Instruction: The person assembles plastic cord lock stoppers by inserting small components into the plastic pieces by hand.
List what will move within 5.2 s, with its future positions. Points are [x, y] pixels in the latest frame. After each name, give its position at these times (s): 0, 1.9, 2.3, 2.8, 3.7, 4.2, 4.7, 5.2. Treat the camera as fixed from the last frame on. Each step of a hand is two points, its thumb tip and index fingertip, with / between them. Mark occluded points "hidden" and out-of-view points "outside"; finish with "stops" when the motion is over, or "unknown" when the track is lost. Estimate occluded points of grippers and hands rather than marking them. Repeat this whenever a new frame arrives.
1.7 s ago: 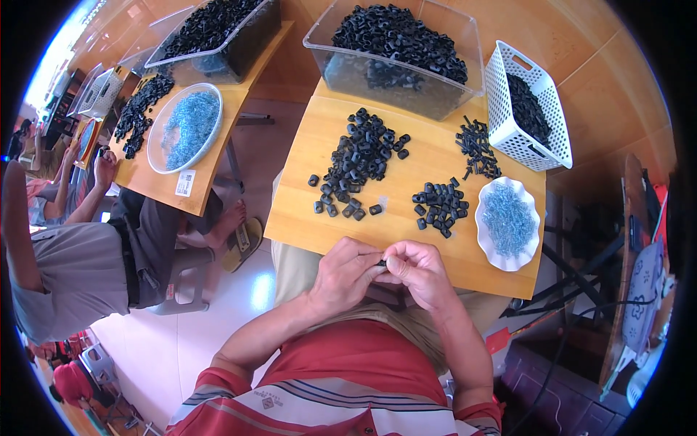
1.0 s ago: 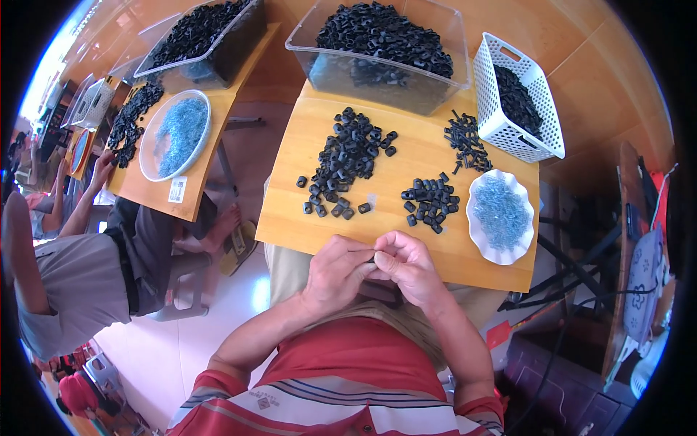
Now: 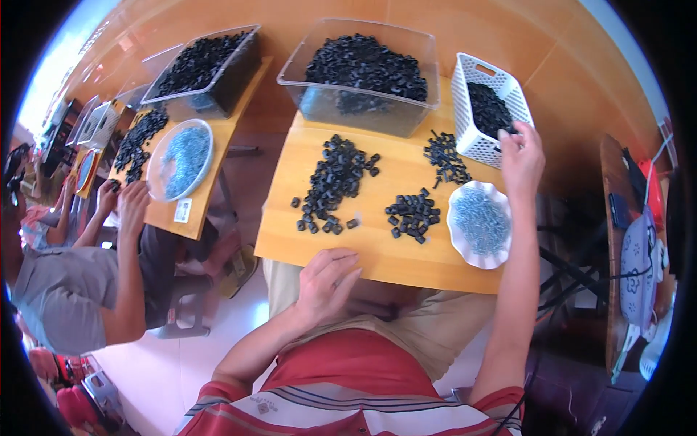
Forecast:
black plastic cord lock piece: hidden [362, 283] [370, 290] [377, 289] hidden hidden hidden hidden
left hand: [355, 271]/[352, 258] [365, 291]/[362, 278] [374, 297]/[370, 286] [379, 297]/[377, 285] [436, 268]/[432, 264] [466, 253]/[465, 253] stops
right hand: [502, 137]/[511, 128] [472, 241]/[470, 233] [474, 241]/[473, 237] [472, 248]/[469, 240] [471, 254]/[481, 246] [476, 258]/[484, 254] [475, 248]/[468, 255] [479, 250]/[475, 251]

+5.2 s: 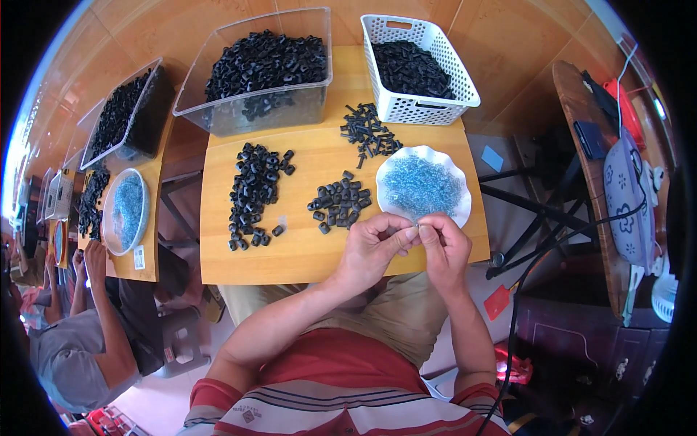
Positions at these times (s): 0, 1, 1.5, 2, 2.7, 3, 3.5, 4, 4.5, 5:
black plastic cord lock piece: hidden hidden [381, 245] [372, 253] [342, 260] [337, 257] [334, 257] [332, 255] [331, 242] [320, 250]
black plastic cord lock shell: hidden hidden hidden hidden hidden hidden hidden [348, 181] [334, 235] [347, 221]
small blue metal spring: [417, 227] [403, 231] [390, 244] [378, 252] hidden hidden hidden hidden hidden hidden
left hand: [411, 231]/[412, 229] [397, 234]/[399, 234] [376, 247]/[380, 234] [363, 254]/[364, 244] [345, 265]/[341, 254] [338, 264]/[332, 245] [333, 264]/[330, 250] [333, 263]/[330, 251] [331, 249]/[330, 238] [322, 255]/[319, 245]
right hand: [422, 226]/[419, 227] [409, 236]/[406, 233] [402, 246]/[398, 243] [384, 254]/[382, 252] [351, 260]/[350, 254] [351, 195]/[339, 182] [345, 186]/[338, 178] [343, 185]/[343, 180] [340, 234]/[333, 227] [345, 224]/[341, 212]

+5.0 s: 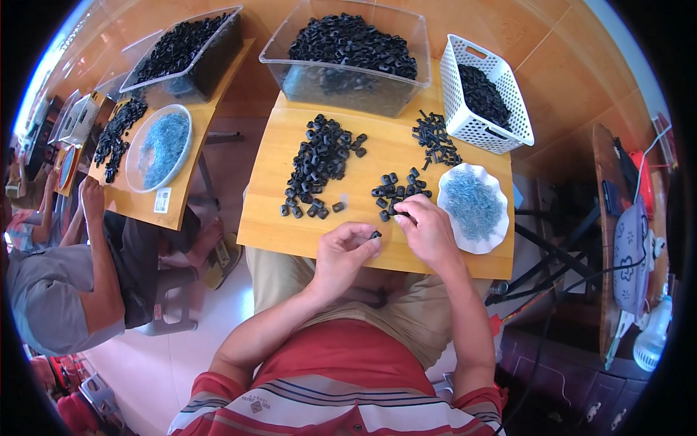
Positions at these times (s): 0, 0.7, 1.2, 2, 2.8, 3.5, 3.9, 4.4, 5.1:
black plastic cord lock piece: [375, 235] [349, 258] [335, 259] [327, 258] [325, 258] [329, 258] [329, 258] [329, 254] [329, 233]
left hand: [376, 240]/[374, 231] [351, 265]/[348, 254] [338, 267]/[333, 256] [331, 266]/[325, 255] [328, 266]/[323, 255] [331, 265]/[327, 255] [332, 265]/[328, 255] [332, 262]/[326, 251] [332, 241]/[327, 229]
right hand: [401, 217]/[399, 205] [334, 220]/[329, 206] [318, 214]/[314, 201] [324, 207]/[320, 200] [318, 200]/[318, 190] [325, 195]/[326, 196] [325, 202]/[325, 196] [326, 198]/[326, 193] [336, 233]/[334, 227]

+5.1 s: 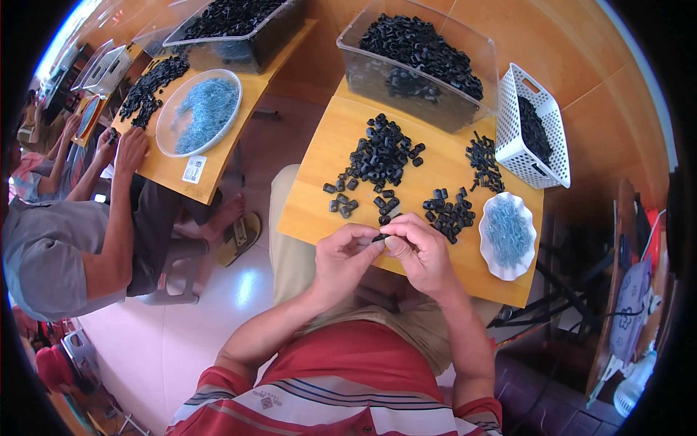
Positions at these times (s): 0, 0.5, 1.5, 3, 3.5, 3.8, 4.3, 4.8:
black plastic cord lock piece: [379, 238] [392, 242] [400, 251] [406, 266] [480, 214] [515, 185] [556, 147] hidden
left hand: [379, 245]/[376, 233] [389, 251]/[388, 239] [398, 256]/[393, 243] [403, 269]/[408, 257] [404, 273]/[410, 261] [400, 271]/[405, 259] [395, 275]/[397, 262] [380, 261]/[382, 251]
right hand: [388, 239]/[385, 232] [396, 248]/[398, 236] [412, 249]/[401, 246] [411, 261]/[411, 257] [410, 265]/[415, 258] [404, 265]/[410, 256] [550, 148]/[557, 143] [397, 235]/[398, 219]

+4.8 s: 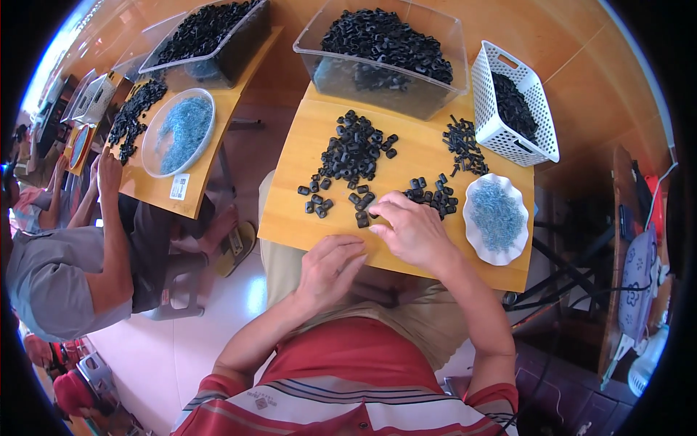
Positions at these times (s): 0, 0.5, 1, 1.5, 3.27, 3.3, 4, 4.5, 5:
black plastic cord lock piece: [374, 214] [374, 218] [380, 256] [389, 263] [395, 270] [395, 270] [416, 267] hidden hidden
small blue metal spring: hidden hidden hidden hidden hidden hidden [464, 257] [435, 273] [442, 273]
left hand: [361, 258]/[361, 247] [363, 260]/[364, 250] [375, 263]/[376, 250] [385, 269]/[387, 263] [391, 276]/[392, 271] [390, 277]/[392, 271] [415, 274]/[415, 261] [430, 269]/[425, 264] [435, 267]/[431, 263]
right hand: [375, 229]/[376, 213] [382, 228]/[385, 220] [386, 252]/[380, 254] [479, 226]/[481, 215] [489, 230]/[484, 217] [489, 230]/[484, 217] [466, 254]/[477, 244] [439, 279]/[446, 268] [449, 278]/[455, 271]

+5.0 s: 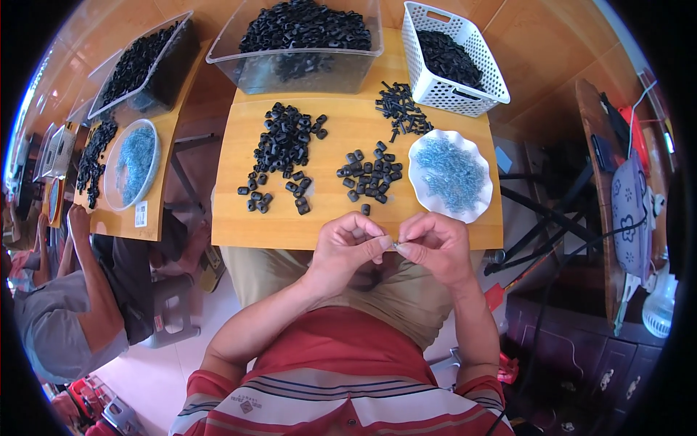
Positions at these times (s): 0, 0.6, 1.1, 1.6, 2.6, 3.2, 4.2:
black plastic cord lock piece: hidden hidden hidden hidden [363, 257] [334, 257] [317, 253]
left hand: [384, 239]/[379, 235] [385, 229]/[379, 229] [381, 228]/[376, 227] [374, 232]/[374, 231] [369, 262]/[363, 251] [337, 259]/[335, 249] [319, 257]/[315, 250]
right hand: [403, 248]/[408, 240] [405, 245]/[404, 242] [441, 204]/[445, 194] [386, 243]/[390, 234] [369, 254]/[374, 252] [305, 201]/[304, 194] [268, 177]/[271, 174]

